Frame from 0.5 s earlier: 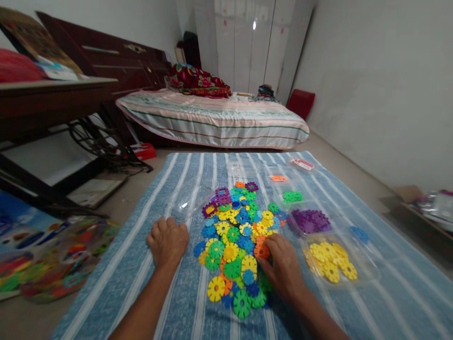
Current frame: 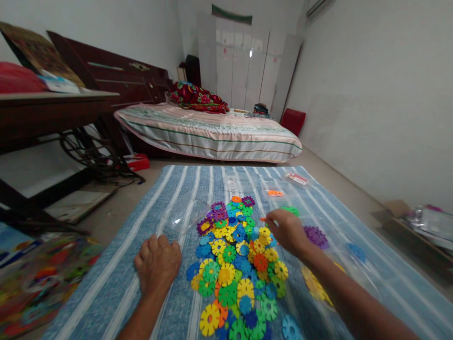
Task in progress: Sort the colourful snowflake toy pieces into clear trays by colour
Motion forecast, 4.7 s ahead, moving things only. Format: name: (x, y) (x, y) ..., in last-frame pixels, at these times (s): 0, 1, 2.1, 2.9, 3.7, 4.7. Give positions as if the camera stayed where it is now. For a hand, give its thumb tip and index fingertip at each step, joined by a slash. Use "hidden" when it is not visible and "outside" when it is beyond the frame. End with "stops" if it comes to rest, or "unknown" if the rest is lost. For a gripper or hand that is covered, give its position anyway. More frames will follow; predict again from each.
right hand: (265, 219)/(266, 225) (262, 269)/(267, 268) (269, 211)/(273, 214) (255, 267)/(254, 260) (280, 201)/(271, 196) (279, 203)/(275, 199)

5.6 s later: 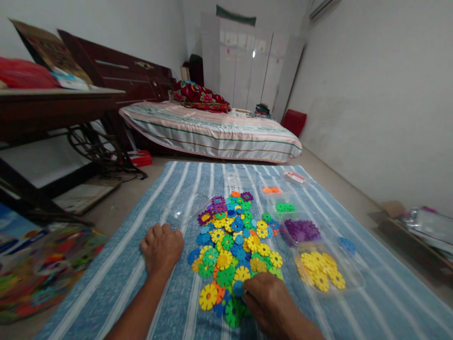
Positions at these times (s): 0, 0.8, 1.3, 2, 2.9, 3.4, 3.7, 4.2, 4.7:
yellow snowflake piece: (276, 259) (276, 259) (273, 264) (301, 266) hidden hidden hidden hidden hidden
blue snowflake piece: hidden hidden hidden hidden hidden hidden hidden (286, 261) (358, 252)
left hand: (176, 231)/(168, 232) (178, 232)/(170, 232) (178, 232)/(171, 231) (179, 232)/(172, 229) (181, 231)/(173, 229) (200, 246)/(196, 238) (201, 247)/(198, 240) stops
right hand: (248, 295)/(249, 304) (276, 275)/(274, 283) (271, 266)/(268, 271) (294, 253)/(288, 255) (268, 289)/(265, 297) (257, 259)/(258, 267) (248, 266)/(250, 272) (279, 259)/(278, 262) (349, 245)/(348, 246)

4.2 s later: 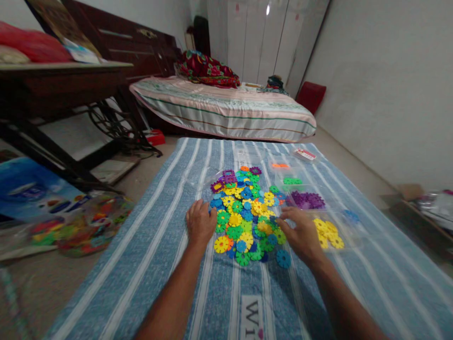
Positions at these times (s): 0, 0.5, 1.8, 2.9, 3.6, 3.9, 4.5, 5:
large light blue snowflake piece: (283, 258) (283, 258) (283, 258) (283, 258) (283, 258) (283, 258) (283, 258) (268, 244)
blue snowflake piece: (286, 221) (355, 217) hidden hidden hidden hidden hidden hidden
right hand: (280, 219)/(279, 222) (347, 211)/(347, 213) (265, 237)/(257, 238) (297, 231)/(293, 235) (283, 264)/(279, 261) (283, 257)/(280, 263) (288, 242)/(279, 236) (272, 240)/(271, 235)

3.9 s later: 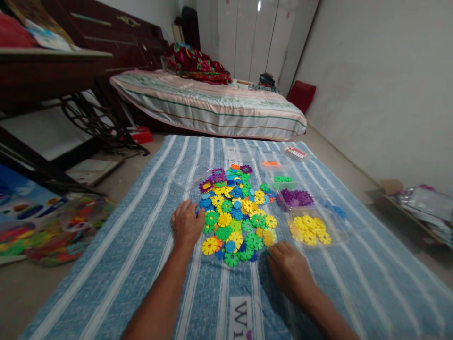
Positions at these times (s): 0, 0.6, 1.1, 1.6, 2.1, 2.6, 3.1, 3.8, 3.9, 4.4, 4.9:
large light blue snowflake piece: (271, 256) (271, 256) (256, 245) (242, 230) (239, 226) (200, 178) (193, 175) stops
left hand: (201, 209)/(198, 206) (200, 209)/(198, 206) (200, 210)/(199, 207) (200, 213)/(204, 210) (237, 233)/(241, 229) (196, 179)/(200, 173) (185, 180)/(188, 178) (214, 228)/(218, 224) (216, 231)/(219, 226) (229, 257)/(229, 246) (227, 252)/(229, 247)
right hand: (273, 256)/(270, 263) (278, 242)/(269, 236) (261, 240)/(260, 235) (246, 226)/(248, 223) (244, 220)/(244, 221) (259, 218)/(254, 214) (259, 214)/(256, 216) (261, 213)/(257, 215) stops

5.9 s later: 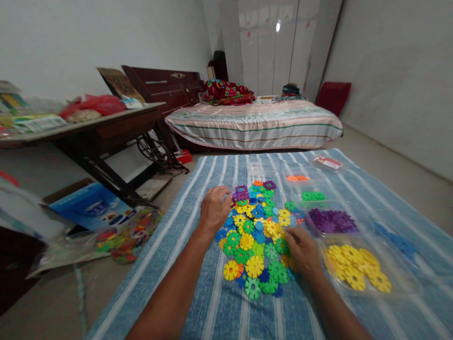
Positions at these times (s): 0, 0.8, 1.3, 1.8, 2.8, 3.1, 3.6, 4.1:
large clear plastic tray: (258, 171) (258, 171) (258, 171) (258, 171) (256, 163) (255, 162) (221, 153) (167, 236)
left hand: (228, 195)/(232, 193) (259, 243)/(260, 240) (258, 234)/(257, 243) (225, 192)/(227, 199) (256, 176)/(259, 164) (258, 176)/(261, 170) (230, 172)/(225, 163) (185, 248)/(181, 235)

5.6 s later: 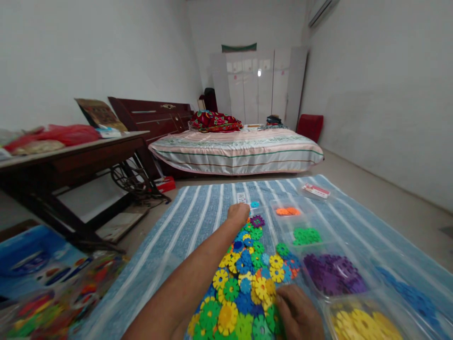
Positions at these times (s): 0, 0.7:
large clear plastic tray: (147, 281) (145, 310)

